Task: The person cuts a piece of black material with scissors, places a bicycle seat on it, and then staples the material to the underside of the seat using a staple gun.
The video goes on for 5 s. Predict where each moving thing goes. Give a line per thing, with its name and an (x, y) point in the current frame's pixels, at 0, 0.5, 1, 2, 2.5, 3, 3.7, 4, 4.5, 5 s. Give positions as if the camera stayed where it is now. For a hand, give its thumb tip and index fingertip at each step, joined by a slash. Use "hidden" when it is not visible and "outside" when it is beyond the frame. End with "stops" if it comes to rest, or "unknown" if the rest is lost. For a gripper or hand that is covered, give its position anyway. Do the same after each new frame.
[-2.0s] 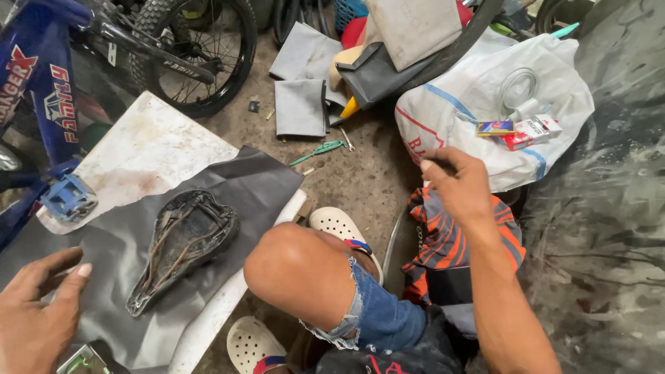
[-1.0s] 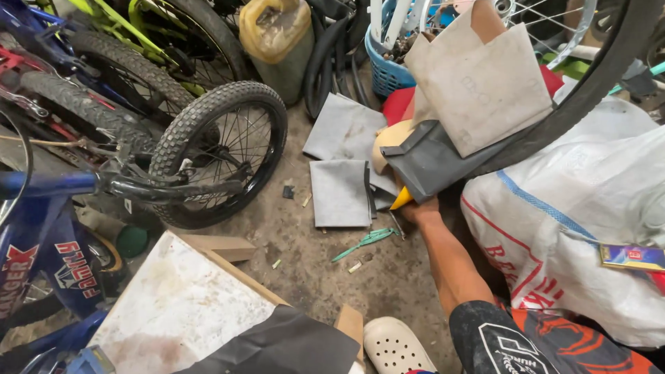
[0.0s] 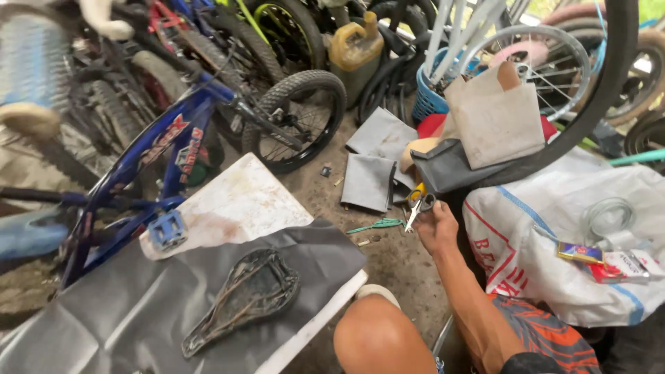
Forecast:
black-handled scissors: (418, 208) (186, 321) outside outside outside outside outside outside outside outside
rounded piece of black material with gray backing: (301, 275) (301, 275) (301, 275) (301, 275) (301, 275) (279, 299) (279, 303) stops
left hand: (68, 372)/(64, 356) outside outside outside outside outside outside outside outside outside
right hand: (438, 201)/(431, 201) (160, 305)/(163, 297) outside outside outside outside outside outside outside outside

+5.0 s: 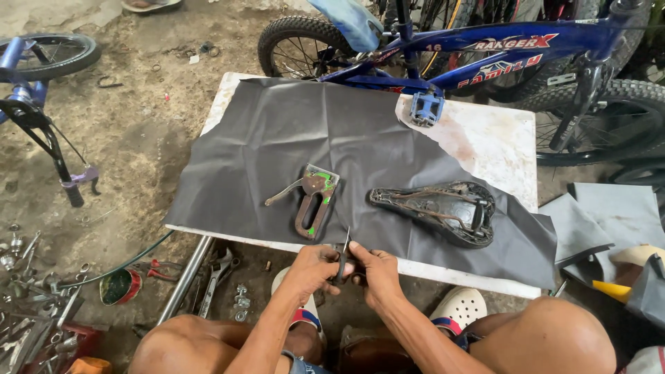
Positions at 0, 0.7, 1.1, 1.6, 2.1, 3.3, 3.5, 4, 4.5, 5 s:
black-handled scissors: (343, 260) (341, 250) (340, 245) (338, 237) (335, 232) (336, 214) (337, 211) (338, 203) (341, 193) (345, 182)
left hand: (349, 266)/(349, 261) (348, 256)/(328, 248) (348, 247)/(328, 240) (346, 238)/(329, 233) (340, 235)/(325, 227) (339, 223)/(326, 207) (342, 218)/(328, 203) (344, 209)/(331, 199) (346, 197)/(337, 189) (345, 187)/(337, 181)
right hand: (355, 244)/(355, 254) (351, 244)/(353, 258) (352, 244)/(349, 255) (350, 243)/(344, 252) (346, 245)/(340, 255) stops

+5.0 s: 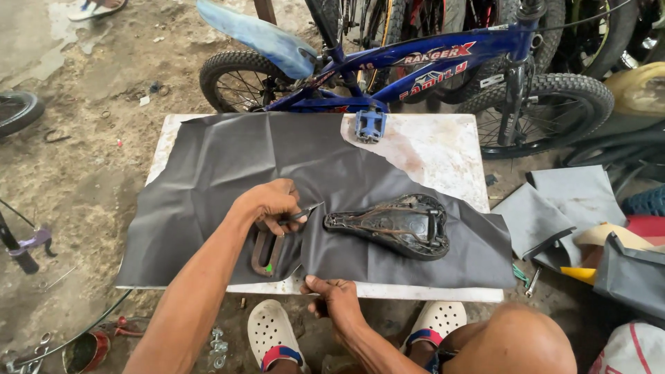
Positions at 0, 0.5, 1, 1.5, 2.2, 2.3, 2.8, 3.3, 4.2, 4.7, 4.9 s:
black-handled scissors: (302, 213) (311, 204) (316, 199) (323, 192) (333, 188) (335, 184) (334, 184) (334, 183) (341, 178) stops
rounded piece of black material with gray backing: (396, 259) (395, 255) (395, 254) (393, 255) (394, 259) (394, 261) (380, 242) stops
left hand: (303, 219)/(294, 213) (311, 210)/(306, 194) (318, 202)/(310, 183) (322, 196)/(314, 175) (328, 189)/(329, 169) (332, 190)/(331, 167) (329, 192)/(327, 175) (331, 186)/(329, 172) (326, 187)/(318, 179) (327, 181)/(324, 176) (322, 176)/(322, 171)
right hand: (311, 279)/(307, 291) (308, 277)/(305, 290) (308, 277)/(305, 288) (307, 280)/(304, 291) (305, 285)/(300, 294) (304, 285)/(299, 295) (389, 179)/(409, 152) (343, 210)/(364, 181) (343, 207)/(356, 186) stops

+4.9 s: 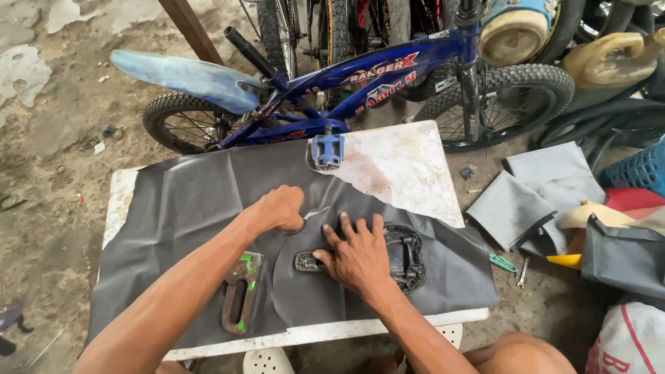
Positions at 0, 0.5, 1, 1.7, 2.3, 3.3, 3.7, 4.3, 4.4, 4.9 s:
black-handled scissors: (311, 215) (319, 208) (321, 208) (333, 208) (336, 205) (340, 205) (341, 206) (348, 207) (349, 204) (338, 207)
left hand: (288, 220)/(288, 213) (301, 212)/(300, 204) (302, 207)/(305, 202) (310, 211)/(312, 204) (317, 205)/(318, 199) (324, 208)/(323, 199) (325, 212)/(322, 203) (331, 210)/(328, 203) stops

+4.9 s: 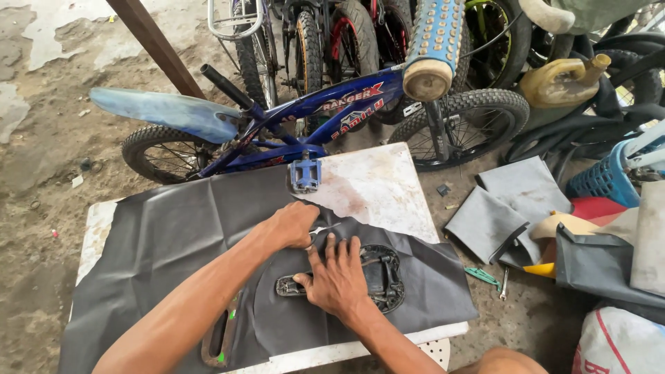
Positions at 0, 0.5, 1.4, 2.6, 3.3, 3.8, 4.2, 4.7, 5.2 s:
black-handled scissors: (317, 231) (321, 231) (333, 224) (172, 287) (162, 290) (125, 313) stops
black bicycle seat: (350, 282) (350, 282) (350, 282) (350, 282) (350, 282) (350, 282) (335, 275) (338, 269) (353, 266)
left hand: (308, 238)/(308, 223) (301, 239)/(299, 230) (321, 235)/(315, 219) (161, 316)/(149, 319) (156, 326)/(142, 330) (182, 320)/(168, 312) (230, 333)/(205, 315) (256, 340)/(244, 327) (293, 361)/(286, 343)
right hand: (296, 277)/(313, 242) (296, 277)/(314, 246) (297, 276)/(313, 243) (296, 280)/(302, 248) (292, 373)/(289, 329) (323, 321)/(323, 279) (352, 311)/(345, 273) (348, 314)/(347, 288) (350, 317)/(357, 291)

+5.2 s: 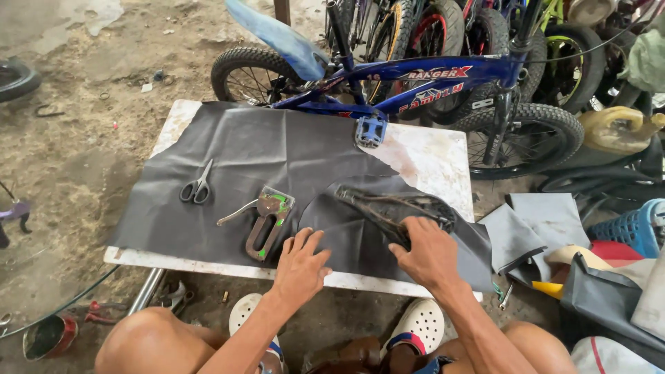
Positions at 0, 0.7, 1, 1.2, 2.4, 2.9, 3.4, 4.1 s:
black bicycle seat: (400, 214) (567, 213) (623, 254) (627, 257) outside (600, 227) (369, 203) (343, 211)
rounded piece of black material with gray backing: (379, 243) (414, 225) (437, 250) (458, 272) (483, 241) (356, 225) (346, 231) (346, 231)
left hand: (325, 271)/(325, 254) (359, 264)/(365, 256) (458, 324)/(469, 312) (492, 370)/(512, 359) (427, 144)/(438, 137) (285, 227)/(287, 218) (260, 215)/(252, 206) (262, 221)/(257, 206)
right hand: (391, 248)/(404, 229) (568, 220)/(576, 220) (659, 252)/outside (658, 254)/outside (653, 268)/(661, 274) (550, 248)/(573, 257) (371, 237)/(371, 219) (411, 200)/(420, 176)

